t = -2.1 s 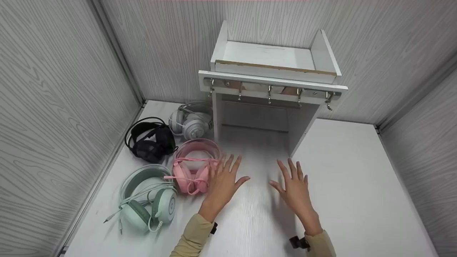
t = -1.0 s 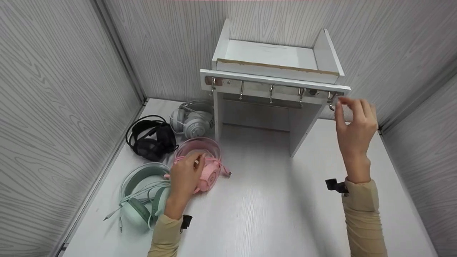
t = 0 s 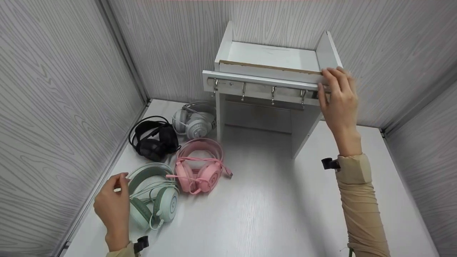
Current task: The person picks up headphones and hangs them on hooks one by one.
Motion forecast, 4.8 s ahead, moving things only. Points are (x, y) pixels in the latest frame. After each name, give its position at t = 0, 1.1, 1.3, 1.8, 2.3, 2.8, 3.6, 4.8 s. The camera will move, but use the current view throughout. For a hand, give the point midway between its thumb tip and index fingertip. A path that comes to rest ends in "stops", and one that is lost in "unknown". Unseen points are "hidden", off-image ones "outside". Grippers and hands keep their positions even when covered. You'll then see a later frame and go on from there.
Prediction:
mint green headphones: (151, 196) (151, 196) (151, 196) (151, 196) (151, 196) (150, 195) (147, 193) (126, 190)
left hand: (123, 171) (115, 201) (119, 205) (123, 207) (124, 201) (128, 200) (125, 201) (105, 202)

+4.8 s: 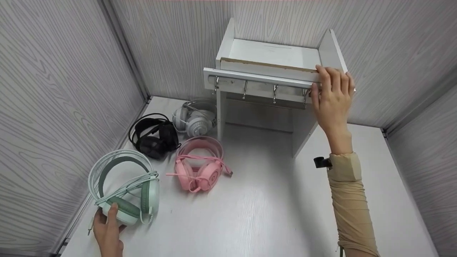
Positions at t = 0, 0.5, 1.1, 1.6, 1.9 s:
mint green headphones: (126, 188) (125, 179) (133, 163) (149, 150) hidden
left hand: (104, 200) (104, 191) (112, 176) (125, 164) unknown

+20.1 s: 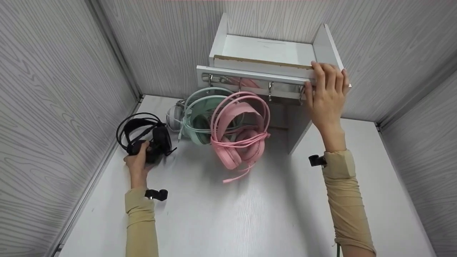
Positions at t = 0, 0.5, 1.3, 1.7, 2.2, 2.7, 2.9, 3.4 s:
black headphones: (145, 138) (144, 142) (134, 140) (129, 141) (130, 141) (141, 138) (148, 135) (175, 131)
left hand: (135, 145) (132, 151) (126, 154) (122, 159) (121, 160) (132, 160) (139, 159) (158, 154)

